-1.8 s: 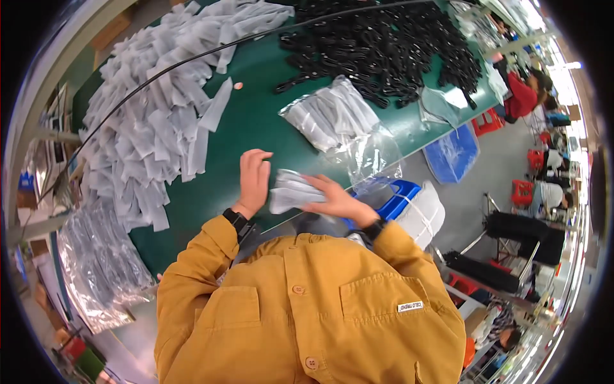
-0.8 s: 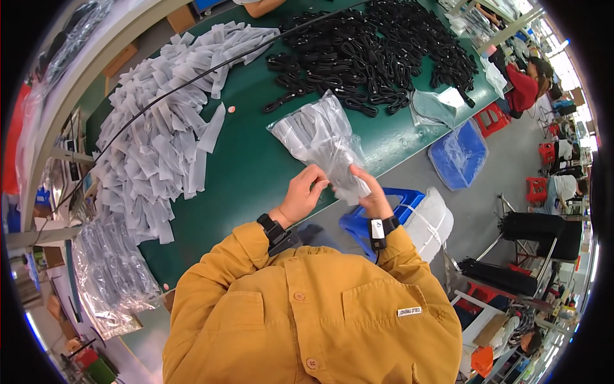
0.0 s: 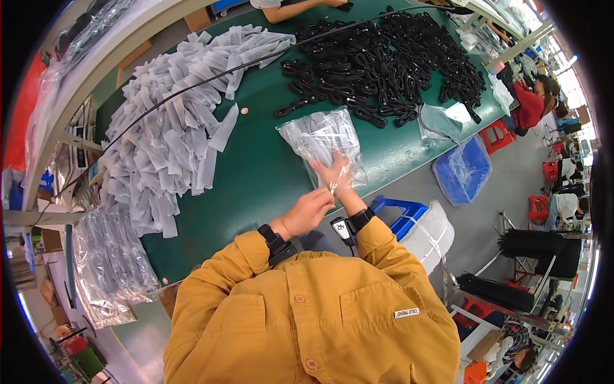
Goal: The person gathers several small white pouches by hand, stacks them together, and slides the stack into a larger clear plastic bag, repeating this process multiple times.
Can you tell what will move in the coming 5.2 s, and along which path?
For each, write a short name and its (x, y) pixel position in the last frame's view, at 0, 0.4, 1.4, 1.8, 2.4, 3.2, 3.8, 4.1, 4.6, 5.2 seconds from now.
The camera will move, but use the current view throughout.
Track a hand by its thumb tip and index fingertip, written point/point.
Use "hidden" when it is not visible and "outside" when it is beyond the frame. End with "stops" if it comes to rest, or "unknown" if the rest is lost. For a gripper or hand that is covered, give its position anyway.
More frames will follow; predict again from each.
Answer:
large clear plastic bag: (323, 147) (322, 148) (311, 145) (315, 148) (315, 151) (318, 148) (317, 148) (315, 147) (312, 152) (316, 148)
left hand: (331, 205)/(329, 203) (332, 219)/(328, 216) (339, 211)/(337, 207) (284, 136)/(278, 123) (297, 123)/(289, 115) (309, 109)/(309, 101) (309, 112)/(311, 96) (284, 127)/(281, 114) (245, 133)/(236, 120) (215, 217)/(217, 208)
right hand: (310, 163)/(333, 150) (302, 162)/(325, 139) (290, 167)/(299, 134) (290, 170)/(309, 141) (323, 158)/(336, 145) (325, 152)/(333, 134) (322, 153)/(326, 148) (318, 174)/(322, 167) (332, 189)/(336, 192) (225, 168)/(218, 164)

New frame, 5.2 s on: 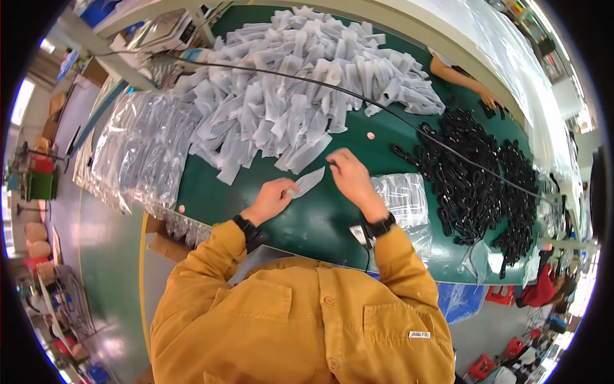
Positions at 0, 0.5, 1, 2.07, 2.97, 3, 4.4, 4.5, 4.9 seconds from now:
stack of white pouches: (307, 181) (281, 203) (291, 216) (292, 230) (299, 228) (299, 228) stops
small white pouch: hidden hidden hidden (333, 173) (333, 173) (333, 173) (318, 188) (310, 190) (295, 202)
left hand: (286, 194)/(296, 189) (271, 216)/(274, 205) (278, 222)/(281, 212) (279, 235)/(281, 227) (290, 230)/(295, 223) (290, 229)/(295, 223) (291, 239)/(305, 217) (290, 239)/(305, 216) (289, 234)/(302, 216)
right hand: (335, 167)/(332, 158) (310, 188)/(305, 169) (331, 186)/(338, 168) (305, 199)/(295, 196) (305, 221)/(306, 209) (305, 222)/(306, 211) (313, 155)/(316, 153) (308, 164)/(311, 160) (309, 209)/(315, 199)

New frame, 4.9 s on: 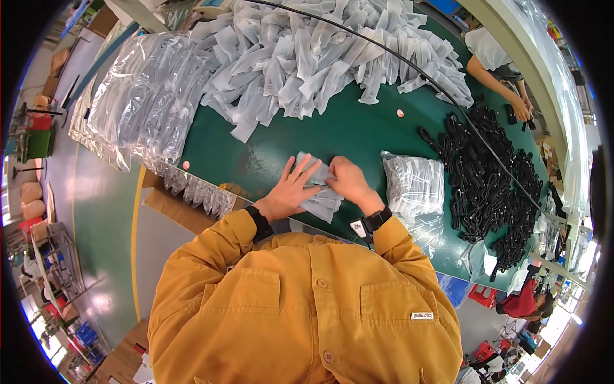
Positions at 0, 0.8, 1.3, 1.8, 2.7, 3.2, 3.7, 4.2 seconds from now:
stack of white pouches: (319, 199) (323, 197) (324, 196) (322, 195) (326, 174) (407, 273) (413, 220) (418, 208)
small white pouch: hidden (351, 105) (353, 139) (329, 152) hidden hidden hidden hidden
left hand: (304, 205)/(321, 187) (303, 211)/(323, 182) (303, 208)/(324, 179) (303, 205)/(323, 178) (315, 187)/(333, 163) (393, 249)/(406, 236) (405, 243)/(407, 240) (403, 255)/(405, 251)
right hand: (327, 179)/(334, 169) (338, 125)/(336, 119) (345, 137)/(349, 124) (336, 169)/(341, 152) (320, 196)/(336, 164) (395, 290)/(406, 274) (400, 234)/(417, 228) (410, 216)/(438, 208)

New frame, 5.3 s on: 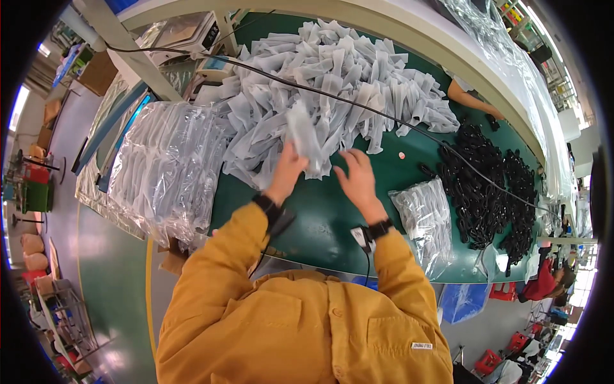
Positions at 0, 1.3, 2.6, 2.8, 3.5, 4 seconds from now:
stack of white pouches: hidden (312, 243) (325, 250) (328, 252) (334, 245) (335, 243)
small white pouch: hidden hidden (353, 191) (353, 191) (348, 206) hidden
left hand: (304, 159)/(302, 141) (302, 231)/(308, 219) (318, 257)/(321, 248) (320, 259)/(324, 250) (329, 253)/(341, 243) (327, 254)/(337, 244)
right hand: (337, 169)/(343, 152) (368, 188)/(380, 181) (358, 208)/(361, 205) (351, 226)/(358, 220) (346, 215)/(354, 210) (339, 197)/(334, 191)

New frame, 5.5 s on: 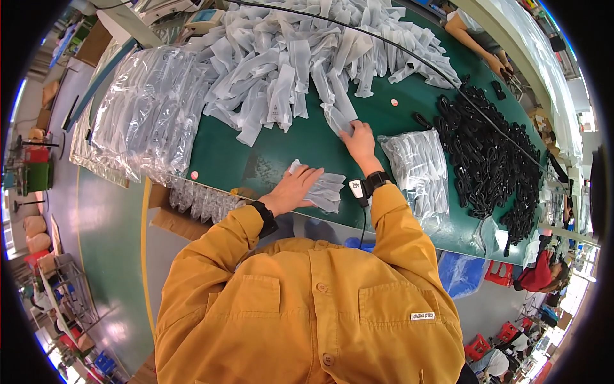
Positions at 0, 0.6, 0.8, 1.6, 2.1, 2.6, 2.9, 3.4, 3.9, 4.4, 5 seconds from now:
stack of white pouches: (319, 189) (320, 184) (316, 180) (315, 169) (433, 252) (425, 213) (413, 195) (409, 188) hidden hidden hidden
small white pouch: (338, 121) (316, 157) (310, 152) hidden hidden hidden hidden hidden hidden hidden hidden
left hand: (309, 206)/(320, 179) (309, 200)/(320, 172) (310, 195)/(319, 166) (311, 150)/(320, 144) (402, 230)/(411, 231) (416, 223)/(419, 221) (416, 229)/(418, 227) (395, 233)/(396, 231) (400, 230)/(403, 228) stops
right hand: (345, 133)/(351, 124) (327, 185)/(331, 161) (317, 200)/(327, 160) (318, 185)/(322, 151) (425, 273)/(424, 254) (418, 228)/(426, 216) (410, 218)/(415, 203) (386, 202)/(410, 190) (409, 184)/(418, 170) (413, 188)/(416, 180) (404, 203)/(419, 191)

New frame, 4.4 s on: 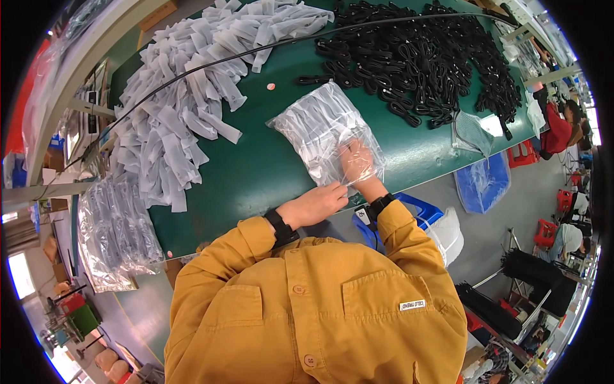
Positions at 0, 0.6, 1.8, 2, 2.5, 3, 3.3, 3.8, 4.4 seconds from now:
small white pouch: hidden hidden hidden hidden (216, 210) (231, 238) (237, 235) (251, 237) (257, 230)
small white pouch: hidden hidden hidden hidden (237, 194) (244, 189) (247, 187) (242, 200) (256, 224)
small white pouch: hidden hidden hidden (206, 160) (198, 180) stops
left hand: (336, 209)/(337, 206) (341, 210)/(342, 207) (188, 166)/(164, 162) (217, 169)/(196, 161) (194, 202)/(202, 203) (225, 237)/(216, 225) (234, 241)/(226, 226) (244, 241)/(242, 235) (250, 238)/(248, 222)
right hand: (343, 156)/(341, 146) (340, 177)/(346, 157) (338, 208)/(348, 208) (270, 201)/(271, 193) (237, 195)/(243, 185) (235, 189)/(237, 186) (233, 177)/(235, 178) (256, 205)/(251, 188) (230, 170)/(234, 165)

